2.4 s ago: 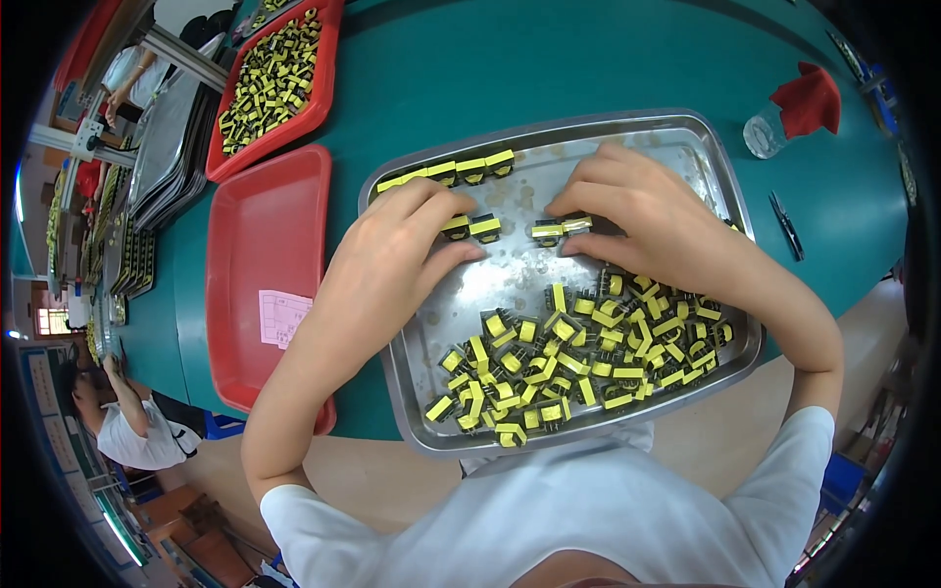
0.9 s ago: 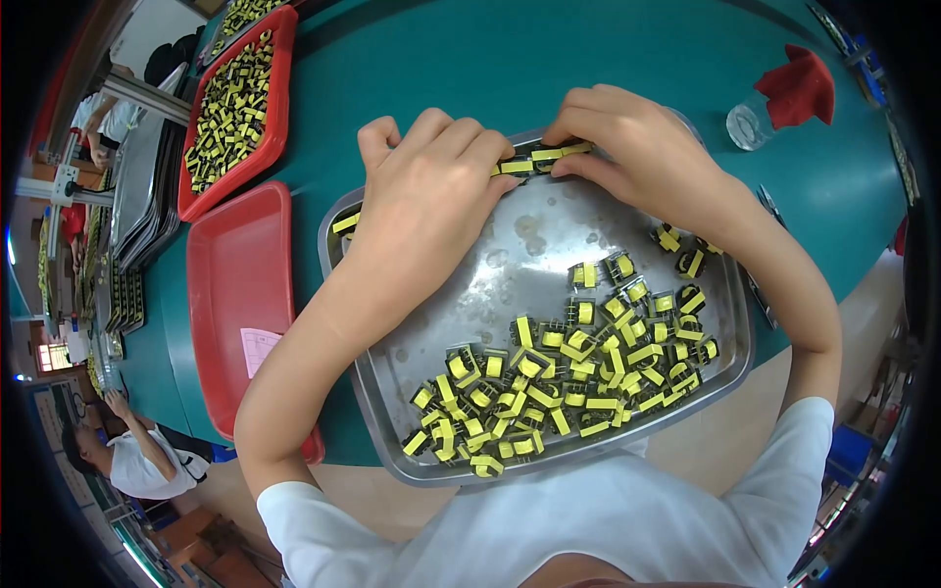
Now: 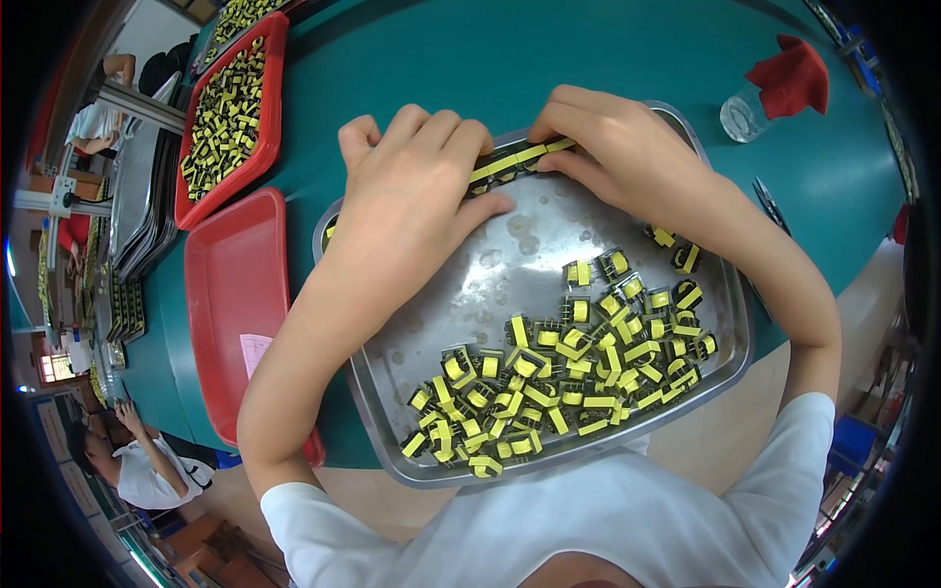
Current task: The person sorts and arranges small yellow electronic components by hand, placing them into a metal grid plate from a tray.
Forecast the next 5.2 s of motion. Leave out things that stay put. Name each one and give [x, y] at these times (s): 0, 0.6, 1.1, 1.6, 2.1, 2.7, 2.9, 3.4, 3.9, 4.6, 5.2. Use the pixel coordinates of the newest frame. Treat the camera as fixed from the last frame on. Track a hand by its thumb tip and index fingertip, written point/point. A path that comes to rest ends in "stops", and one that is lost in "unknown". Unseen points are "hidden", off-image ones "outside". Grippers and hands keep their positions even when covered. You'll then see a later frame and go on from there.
yellow and black component: [662, 235] [662, 235] [662, 235] [566, 252] [562, 222] [570, 223] [570, 223] [570, 223] [571, 220] [575, 234] [579, 231]
yellow and black component: hidden hidden hidden hidden [448, 319] [504, 237] [507, 236] [507, 236] [507, 236] [544, 237] [549, 235]
yellow and black component: [615, 265] [615, 265] [615, 265] [615, 265] [615, 265] [611, 263] [616, 245] [600, 209] [601, 208] [603, 223] [610, 221]
left hand: [492, 194]/[472, 160] [464, 206]/[450, 171] [491, 191]/[477, 158] [499, 253]/[484, 213] [467, 346]/[459, 304] [509, 258]/[501, 218] [465, 309]/[467, 266] [492, 345]/[511, 314] [465, 328]/[467, 306] [550, 258]/[555, 207] [488, 299]/[459, 281]
right hand: [550, 163]/[549, 135] [562, 170]/[550, 137] [579, 187]/[565, 142] [581, 271]/[565, 244] [593, 243]/[591, 230] [622, 277]/[621, 248] [631, 262]/[624, 238] [595, 238]/[578, 200] [589, 237]/[583, 204] [594, 248]/[589, 214] [602, 245]/[591, 194]

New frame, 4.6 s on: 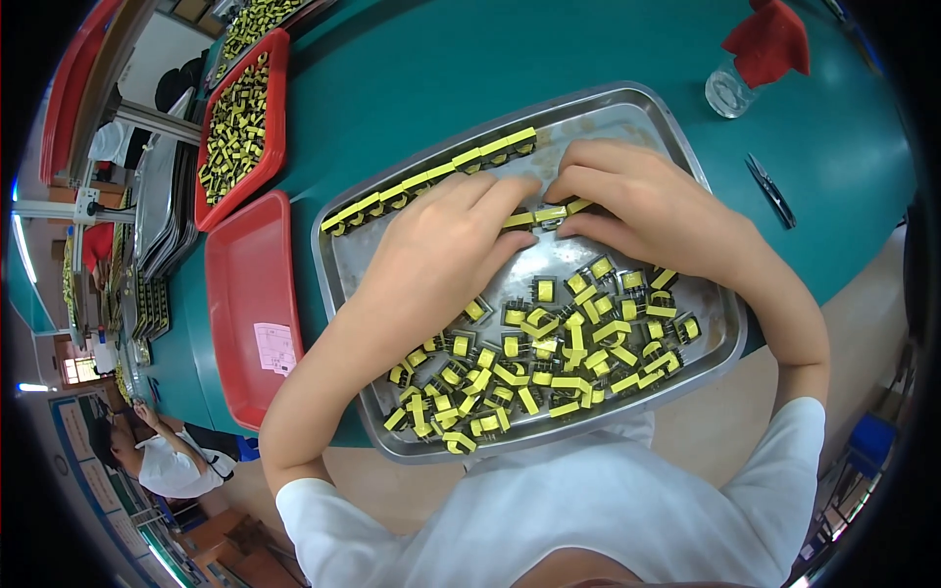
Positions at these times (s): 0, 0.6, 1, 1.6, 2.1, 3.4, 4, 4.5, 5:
yellow and black component: [550, 218] [551, 215] [551, 215] [551, 215] [546, 213] [596, 113] [588, 116] [595, 115] [596, 115]
yellow and black component: [518, 222] [522, 220] [522, 220] [522, 220] [518, 224] [573, 121] stops
yellow and black component: [578, 206] [582, 203] [580, 202] [581, 204] [575, 203] [621, 105] stops
yellow and black component: hidden [452, 295] [436, 269] [428, 264] [484, 225] [541, 128] [537, 134] [544, 131] [545, 131]
left hand: [525, 242]/[526, 192] [465, 282]/[442, 267] [454, 286]/[432, 263] [442, 276]/[422, 249] [501, 241]/[482, 209] [561, 133]/[543, 119] [555, 144]/[537, 118] [564, 139]/[547, 114] [590, 227]/[612, 184]
right hand: [571, 232]/[563, 198] [577, 227]/[561, 178] [580, 216]/[566, 172] [589, 222]/[572, 176] [579, 221]/[569, 186] [612, 125]/[611, 100] [606, 126]/[605, 100] [613, 126]/[610, 95] [683, 243]/[671, 196]

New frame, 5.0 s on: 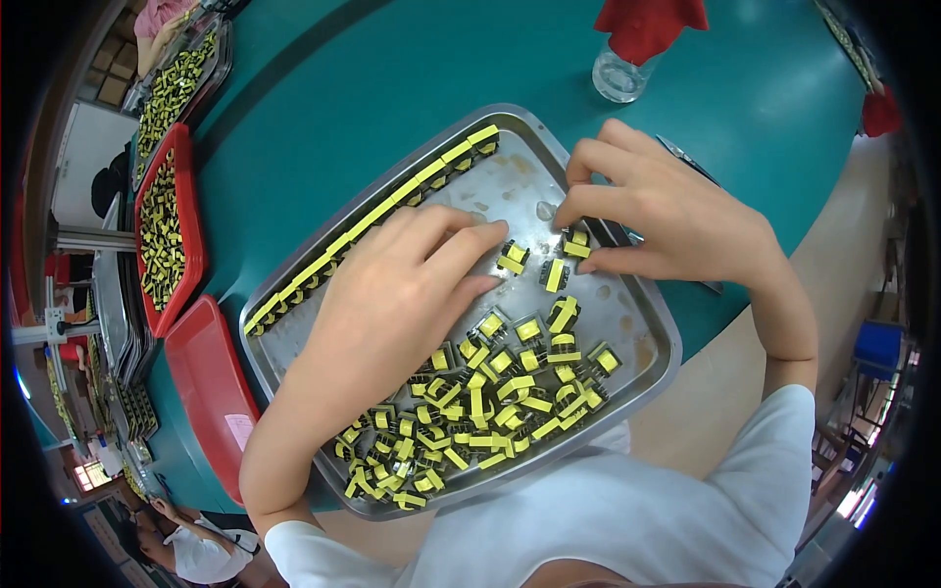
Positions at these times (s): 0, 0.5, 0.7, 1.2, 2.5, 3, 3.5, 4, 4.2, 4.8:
yellow and black component: [576, 243] [527, 202] [457, 272] [424, 292] [415, 297] [416, 294] [418, 292] [418, 295] [415, 293] [436, 274]
yellow and black component: [385, 385] [385, 385] [385, 385] [379, 371] [390, 312] [390, 309] [392, 307] [393, 311] [396, 311] hidden
yellow and black component: hidden hidden [447, 351] [451, 348] [442, 276] [437, 280] [437, 280] [439, 278] [437, 278] [451, 268]
yellow and black component: [513, 257] [513, 257] [513, 257] [513, 257] [513, 257] [513, 257] [496, 253] [460, 258] [458, 255] [476, 250]
left hand: [476, 281]/[489, 231] [310, 345]/[313, 305] [326, 379]/[322, 343] [402, 383]/[383, 348] [421, 322]/[409, 281] [425, 316]/[403, 280] [409, 331]/[380, 287] [408, 324]/[392, 298] [418, 319]/[395, 291] [443, 300]/[413, 275]
right hand: [594, 261]/[566, 218] [550, 224]/[514, 192] [483, 280]/[449, 261] [488, 342]/[464, 321] [462, 286]/[450, 255] [528, 222]/[513, 190] [521, 259]/[501, 228] [486, 266]/[451, 250] [479, 269]/[449, 246] [495, 266]/[471, 237]

